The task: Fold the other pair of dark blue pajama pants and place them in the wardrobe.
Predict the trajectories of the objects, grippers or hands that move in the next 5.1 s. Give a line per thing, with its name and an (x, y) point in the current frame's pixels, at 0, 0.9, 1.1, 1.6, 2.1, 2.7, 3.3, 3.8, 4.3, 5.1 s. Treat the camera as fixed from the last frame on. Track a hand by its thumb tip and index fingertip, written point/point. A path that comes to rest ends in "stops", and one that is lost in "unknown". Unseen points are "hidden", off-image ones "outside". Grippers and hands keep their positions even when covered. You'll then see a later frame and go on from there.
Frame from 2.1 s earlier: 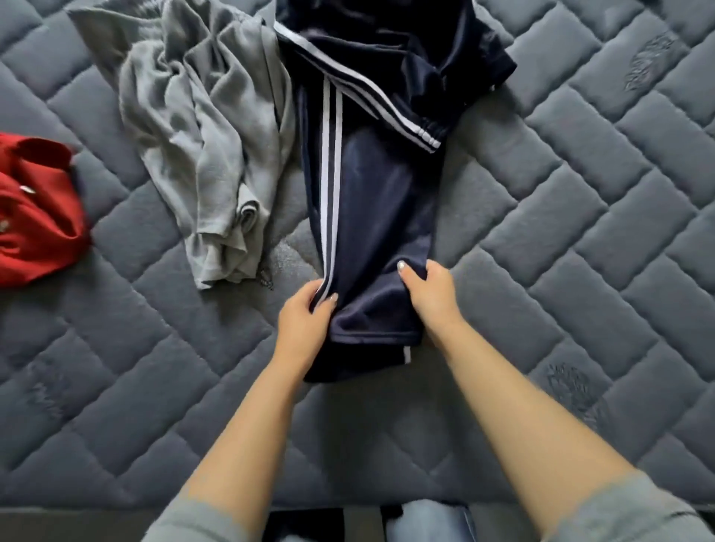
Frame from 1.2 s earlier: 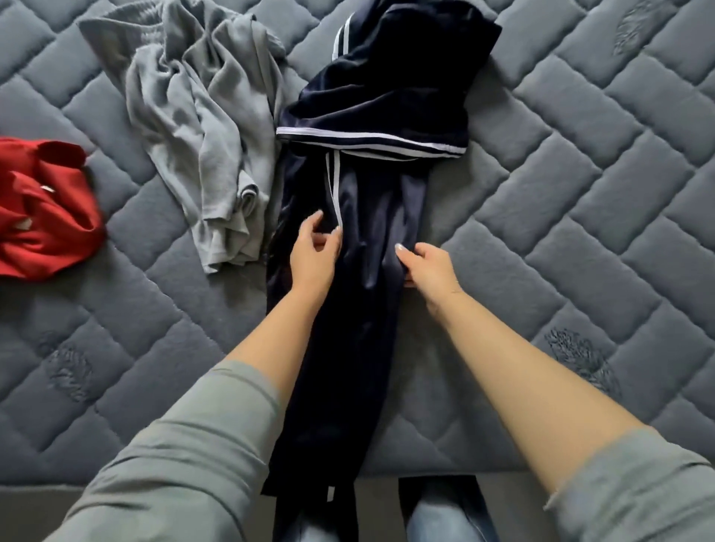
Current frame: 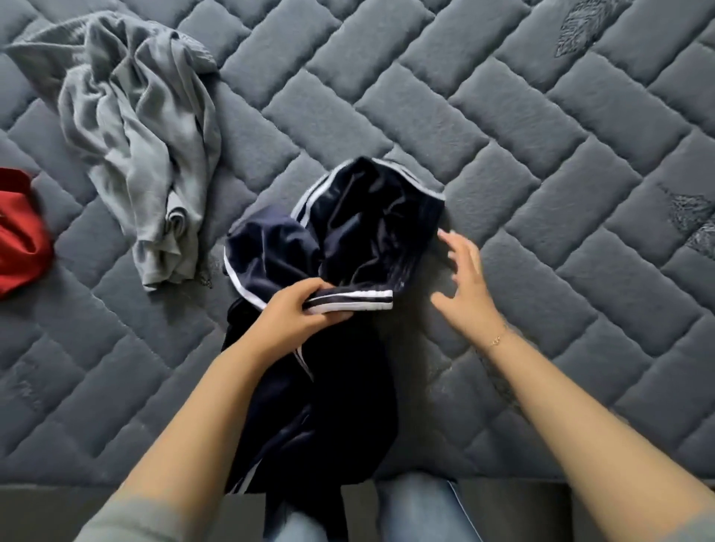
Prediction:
navy pants with white side stripes: (330, 318) (233, 426) hidden hidden hidden hidden (317, 346) (282, 336) (284, 341) (316, 331)

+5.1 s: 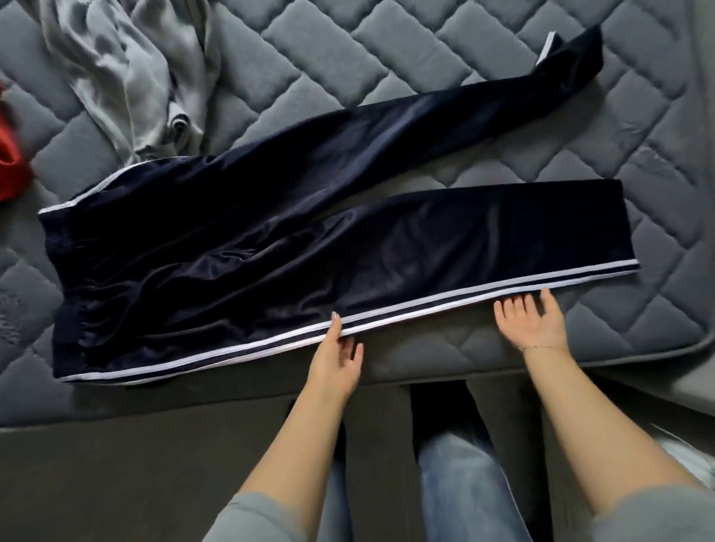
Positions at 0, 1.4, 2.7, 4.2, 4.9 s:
navy pants with white side stripes: (330, 235) (411, 273) (506, 219) (528, 235) (514, 277)
left hand: (345, 313)/(350, 321) (541, 287)/(533, 251) (533, 171)/(536, 152) (523, 246)/(517, 243) (524, 329)/(519, 325)
right hand: (537, 286)/(521, 293) (577, 275)/(573, 247) (621, 120)/(630, 92) (689, 200)/(677, 182) (667, 304)/(680, 312)

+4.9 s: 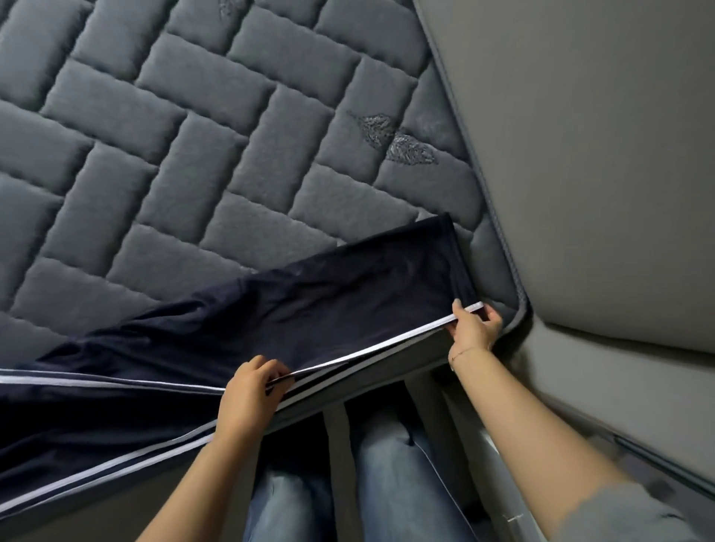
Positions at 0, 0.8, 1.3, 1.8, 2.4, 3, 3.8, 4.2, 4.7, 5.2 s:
navy pants with white side stripes: (229, 346) (149, 374) (106, 396) (138, 375) (47, 408) (99, 407) (221, 355) (249, 363) (217, 361) (245, 364)
left hand: (291, 379)/(287, 376) (179, 378)/(190, 360) outside outside outside outside (166, 459)/(177, 451) (203, 428)/(209, 435) (318, 324)/(313, 308) (311, 262)/(302, 264)
right hand: (451, 301)/(474, 302) (287, 391)/(279, 387) (31, 419)/(27, 422) (38, 381)/(40, 383) (39, 462)/(21, 462) (99, 458)/(103, 453) (310, 366)/(310, 372) (354, 364)/(356, 371) (455, 314)/(470, 321) (472, 288)/(462, 288)

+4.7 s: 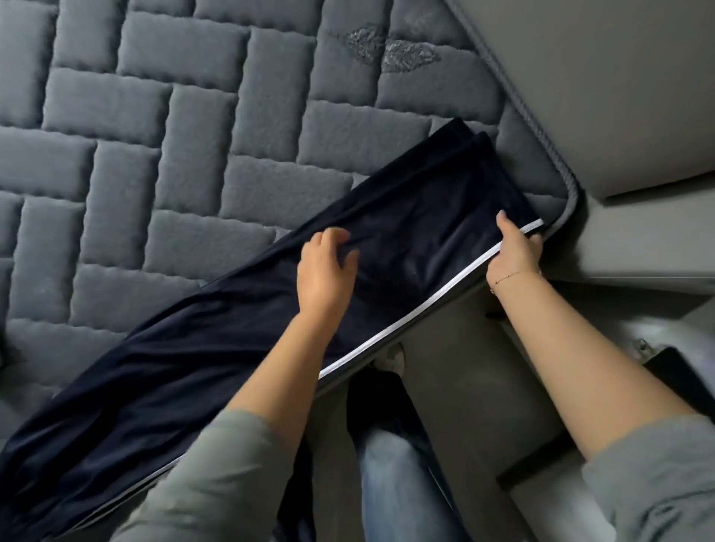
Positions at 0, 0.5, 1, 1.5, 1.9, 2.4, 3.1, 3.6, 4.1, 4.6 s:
navy pants with white side stripes: (268, 330) (294, 317) (291, 307) (302, 313) (327, 298) (240, 359) (163, 384) (124, 422) (130, 414) (168, 389)
left hand: (354, 255)/(345, 242) (332, 197)/(323, 201) (324, 197)/(308, 188) (368, 185)/(358, 189) (448, 161)/(442, 165) (245, 290)/(261, 288) (76, 425)/(97, 410) outside (7, 500)/outside (170, 424)/(146, 391)
right hand: (497, 211)/(516, 219) (510, 181)/(498, 190) (498, 161)/(498, 160) (516, 184)/(527, 198) (510, 184)/(514, 174) (334, 343)/(321, 333) (208, 427)/(216, 421) (136, 461)/(143, 450) (165, 462)/(172, 469) (240, 363)/(271, 340)

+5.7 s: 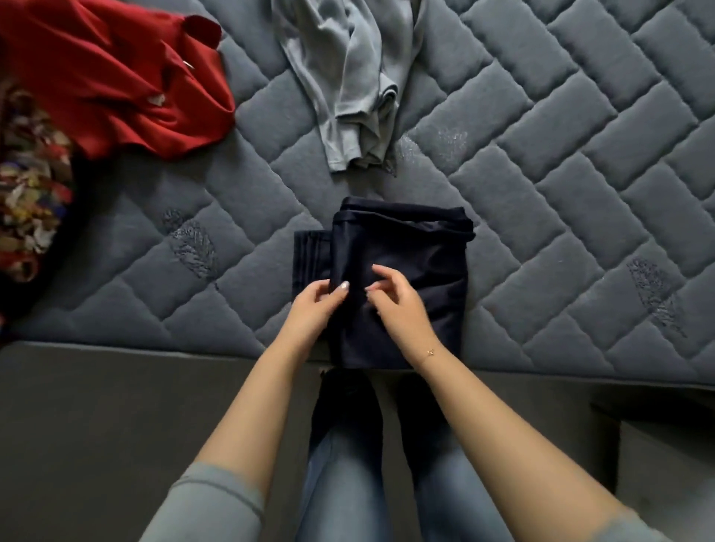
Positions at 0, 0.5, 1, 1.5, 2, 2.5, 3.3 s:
navy pants with white side stripes: (391, 282) (361, 274) (367, 279) (376, 275) (363, 279) (372, 351) hidden
left hand: (346, 283)/(346, 281) (293, 277)/(287, 269) (373, 223)/(369, 205) (338, 205)/(328, 197) (366, 314)/(369, 334) (341, 398)/(345, 376) unknown
right hand: (373, 293)/(373, 268) (397, 282)/(393, 256) (420, 230)/(419, 221) (411, 220)/(417, 212) (368, 248)/(361, 246) (385, 315)/(365, 303) unknown

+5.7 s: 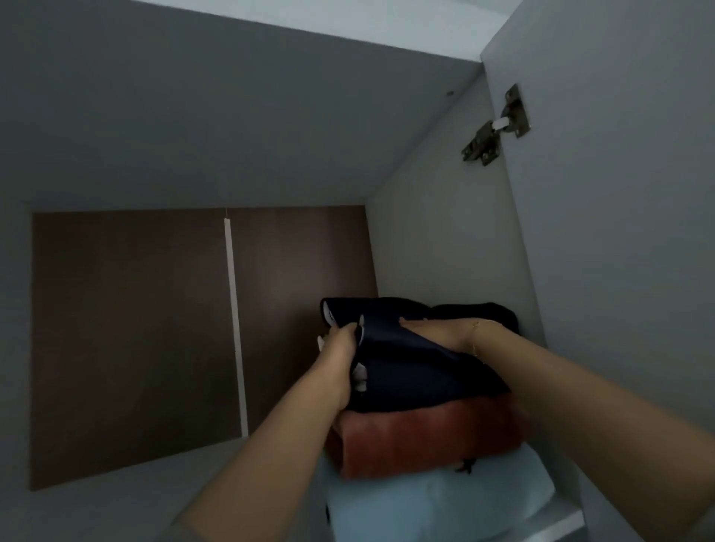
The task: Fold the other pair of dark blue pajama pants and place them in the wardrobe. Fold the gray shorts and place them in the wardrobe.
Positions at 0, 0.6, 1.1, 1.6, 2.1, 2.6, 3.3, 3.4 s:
navy pants with white side stripes: (413, 355) (404, 397) (404, 397) hidden hidden hidden hidden hidden
left hand: (356, 322)/(351, 331) (350, 426)/(346, 375) unknown
right hand: (387, 323)/(392, 312) (496, 386)/(454, 344) unknown

